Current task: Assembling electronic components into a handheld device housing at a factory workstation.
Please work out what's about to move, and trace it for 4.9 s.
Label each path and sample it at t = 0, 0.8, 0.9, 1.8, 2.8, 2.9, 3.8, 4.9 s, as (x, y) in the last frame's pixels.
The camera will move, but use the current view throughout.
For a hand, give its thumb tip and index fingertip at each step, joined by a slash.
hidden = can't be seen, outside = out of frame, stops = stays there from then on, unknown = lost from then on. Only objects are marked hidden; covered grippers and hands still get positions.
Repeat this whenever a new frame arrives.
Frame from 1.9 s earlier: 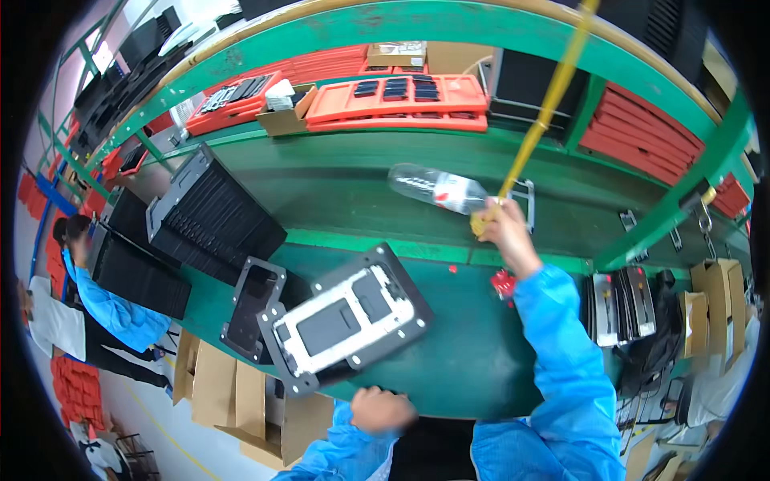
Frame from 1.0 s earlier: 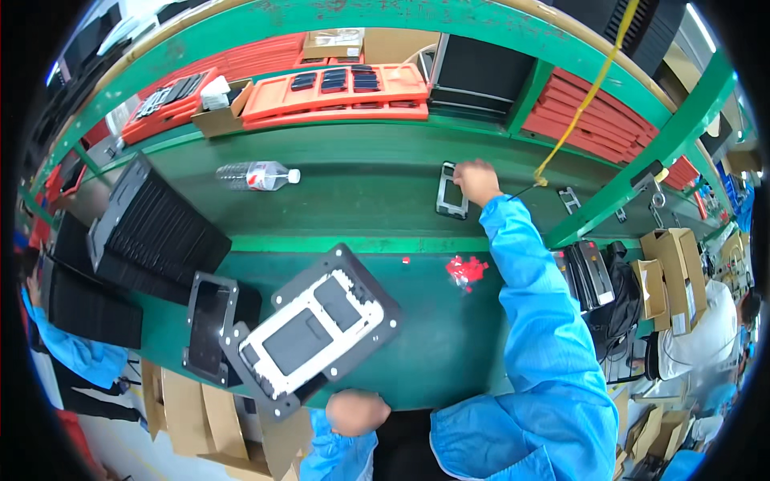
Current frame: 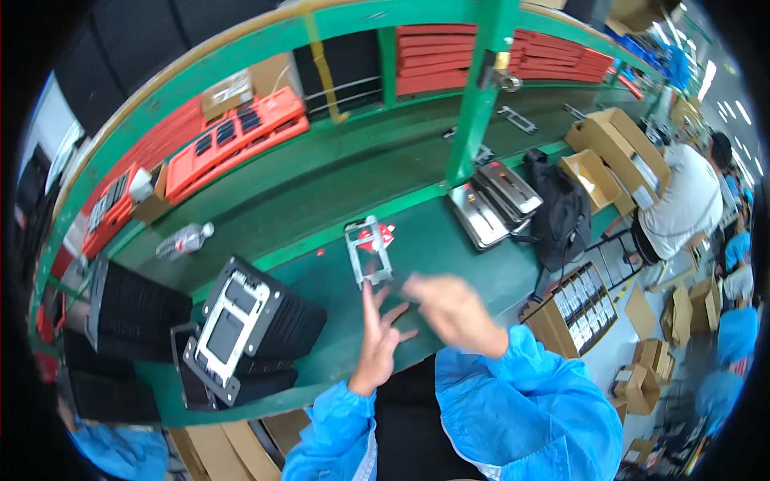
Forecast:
pick tool on yellow cord: (340, 118) (340, 118) (340, 118) (340, 118) (340, 118) (340, 118) (312, 361) (299, 124)
phone display panel: (403, 289) (360, 342) (351, 348) (239, 309) (247, 317) (248, 317) (185, 366) (185, 366)
black fixture tray: (231, 325) (231, 325) (231, 325) (231, 325) (231, 325) (231, 325) (237, 328) (185, 368)
left hand: (392, 318)/(379, 288) (357, 355)/(364, 317) (331, 367)/(351, 325) (239, 339)/(187, 301) (245, 352)/(186, 305) (241, 358)/(181, 312) (266, 392)/(214, 338) (219, 394)/(170, 377)
right hand: (431, 290)/(423, 278) (399, 222)/(403, 221) (392, 233)/(394, 229) (255, 249)/(240, 233) (266, 286)/(245, 252) (270, 284)/(246, 251) (298, 372)/(306, 384) (377, 234)/(375, 228)

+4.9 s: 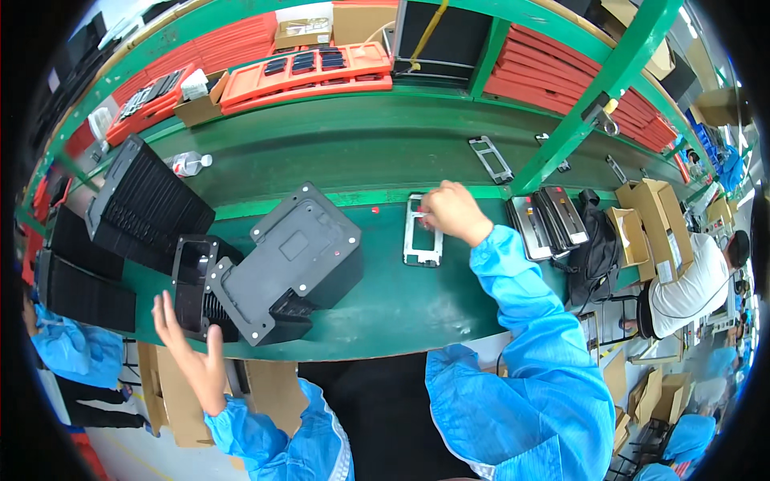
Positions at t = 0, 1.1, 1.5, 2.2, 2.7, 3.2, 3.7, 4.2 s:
silver phone mid-frame: (422, 231) (287, 256) stops
phone display panel: hidden hidden (529, 227) (426, 294) (410, 335) (361, 321) (266, 261) (289, 248)
left hand: (219, 326)/(169, 292) (231, 374)/(200, 317) (353, 379)/(376, 362) (428, 335)/(415, 290) (422, 355)/(409, 309) (332, 346)/(371, 309) (272, 308)/(221, 240) (289, 282)/(246, 210)
right hand: (431, 215)/(432, 208) (428, 222)/(431, 206) (517, 250)/(525, 235) (458, 312)/(455, 295) (438, 292)/(436, 294) (397, 318)/(374, 294) (350, 192)/(335, 193) (330, 205)/(317, 184)

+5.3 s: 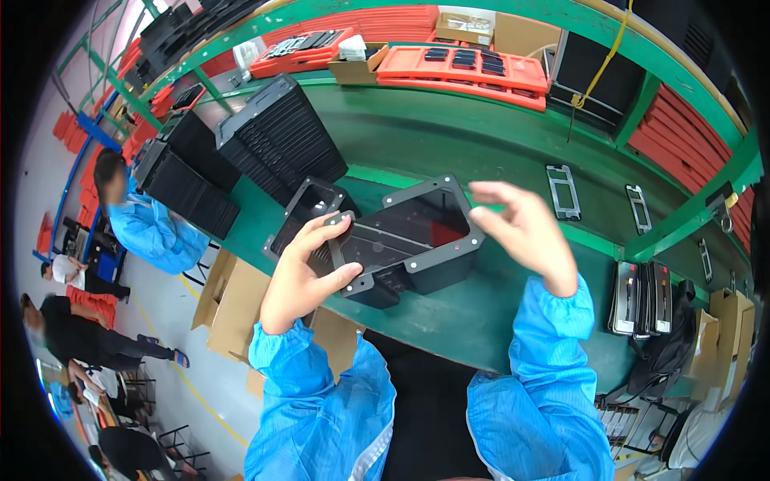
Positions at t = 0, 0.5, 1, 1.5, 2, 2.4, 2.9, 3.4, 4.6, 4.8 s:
pick tool on yellow cord: (577, 101) (545, 194) (410, 307) (619, 121) stops
silver phone mid-frame: (563, 192) (563, 192) (563, 192) (563, 192) (535, 183) (527, 168) (409, 164) (403, 162) (444, 146) (457, 133)
phone display panel: (403, 231) (403, 231) (403, 231) (298, 218) stops
black fixture tray: (405, 234) (401, 238) (399, 234) (298, 221) stops
left hand: (352, 268)/(350, 225) (346, 268)/(356, 230) (372, 292)/(360, 228) (298, 256)/(274, 228) (355, 300)/(315, 215) (383, 296)/(344, 214) (387, 293)/(336, 213) (388, 315)/(361, 283) (391, 310)/(372, 292) (394, 314)/(372, 293)
right hand: (484, 206)/(478, 180) (547, 195)/(526, 196) (393, 316)/(422, 317) (556, 207)/(554, 205) (539, 172)/(538, 169) (548, 161)/(549, 165) (472, 184)/(476, 181) (415, 189)/(415, 172) (458, 148)/(466, 144) (463, 145)/(464, 145)

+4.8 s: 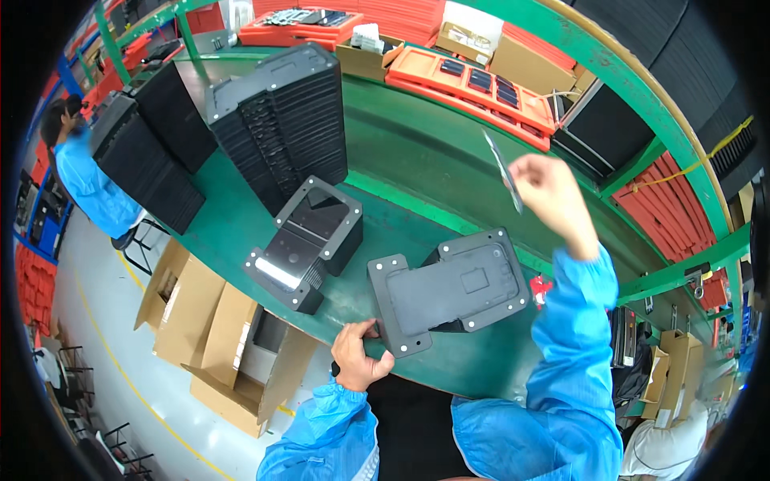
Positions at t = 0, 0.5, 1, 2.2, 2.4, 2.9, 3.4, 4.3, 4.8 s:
silver phone mid-frame: (503, 171) (449, 284) (464, 265) (464, 265) (464, 265) (464, 265) (464, 265) hidden hidden
phone display panel: hidden hidden hidden (501, 373) (507, 382) (474, 363) (492, 328) (485, 266) (483, 267)
left hand: (397, 345)/(371, 321) (410, 367)/(369, 308) (422, 354)/(376, 290) (498, 402)/(508, 344) (489, 399)/(505, 351) (474, 389)/(480, 349) (463, 385)/(488, 310) (471, 293)/(499, 234) (463, 296)/(487, 236)
right hand: (509, 186)/(505, 184) (480, 291)/(486, 273) (588, 328)/(590, 320) (517, 393)/(517, 383) (528, 383)/(520, 375) (550, 285)/(551, 291) (495, 402)/(471, 391) (529, 263)/(523, 238) (518, 268)/(510, 239)

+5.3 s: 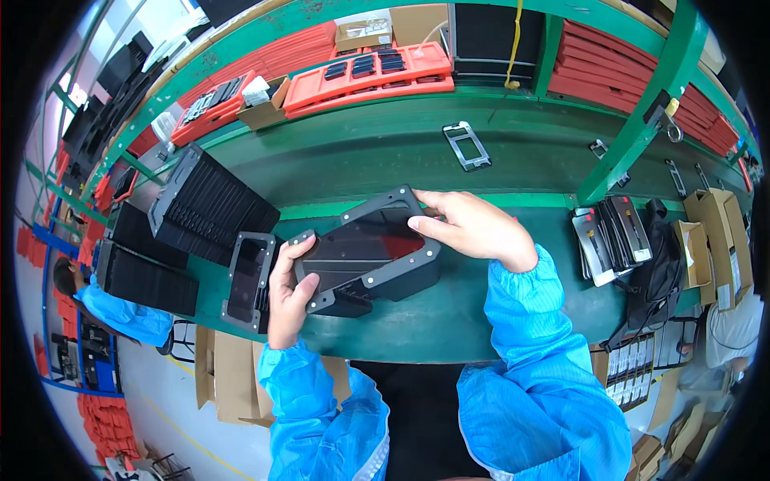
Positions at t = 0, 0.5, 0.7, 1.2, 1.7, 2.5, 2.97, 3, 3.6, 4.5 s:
pick tool on yellow cord: (511, 84) (452, 223) (391, 322) (414, 341) (465, 234) (542, 199) stops
silver phone mid-frame: (467, 146) (467, 146) (467, 146) (467, 146) (467, 146) (408, 167) (414, 141) (408, 140) (352, 260) (369, 250)
phone display panel: (359, 250) (349, 260) (349, 260) (349, 260) (254, 269) (241, 281) stops
black fixture tray: (361, 253) (348, 265) (348, 263) (354, 261) (255, 271) (241, 283) stops
left hand: (319, 280)/(320, 242) (320, 301)/(314, 267) (334, 309)/(315, 265) (362, 323)/(323, 268) (269, 299)/(232, 277) (372, 330)/(294, 272) (370, 320)/(294, 253) (369, 318)/(294, 250) (358, 318)/(320, 273) (465, 360)/(465, 312)
right hand: (415, 222)/(406, 203) (438, 232)/(431, 251) (382, 337)/(377, 330) (411, 348)/(396, 349) (439, 267)/(422, 263) (406, 166)/(405, 163) (431, 145)/(432, 142) (429, 141)/(429, 140) (361, 262)/(381, 256) (509, 328)/(507, 317)

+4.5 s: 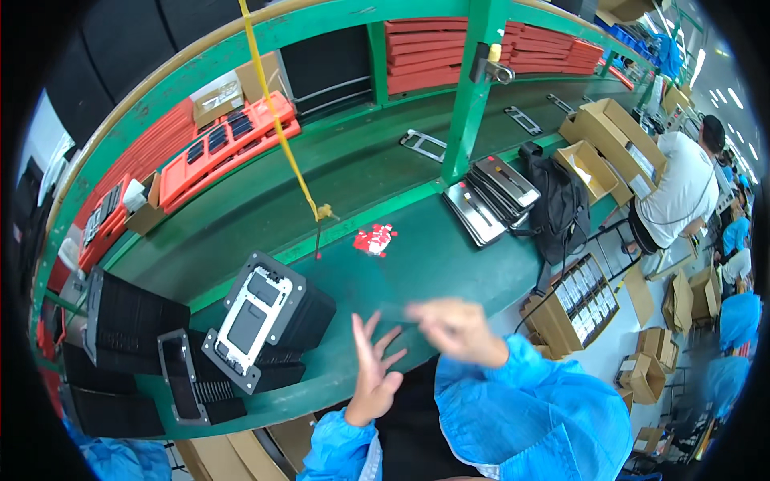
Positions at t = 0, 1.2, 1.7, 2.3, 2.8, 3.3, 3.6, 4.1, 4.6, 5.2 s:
pick tool on yellow cord: (322, 213) (322, 213) (322, 213) (322, 213) (322, 213) (322, 213) (322, 213) (322, 213) (322, 213) (291, 390)
phone display panel: (399, 316) (340, 352) (232, 390) (242, 307) (253, 304) (253, 314) (252, 315) (252, 319) stops
left hand: (396, 370)/(378, 328) (333, 379)/(338, 338) (264, 428)/(254, 346) (257, 338)/(214, 304) (265, 330)/(220, 291) (267, 344)/(221, 304) (266, 343)/(221, 305) (246, 372)/(213, 335) (240, 373)/(220, 337) (258, 379)/(237, 342)
right hand: (422, 325)/(414, 316) (366, 239)/(370, 238) (341, 366)/(321, 362) (278, 244)/(279, 242) (278, 265)/(278, 254) (281, 283)/(284, 264) (280, 281)/(281, 262) (283, 281)/(289, 273) (343, 128)/(344, 113) (296, 405)/(303, 391)

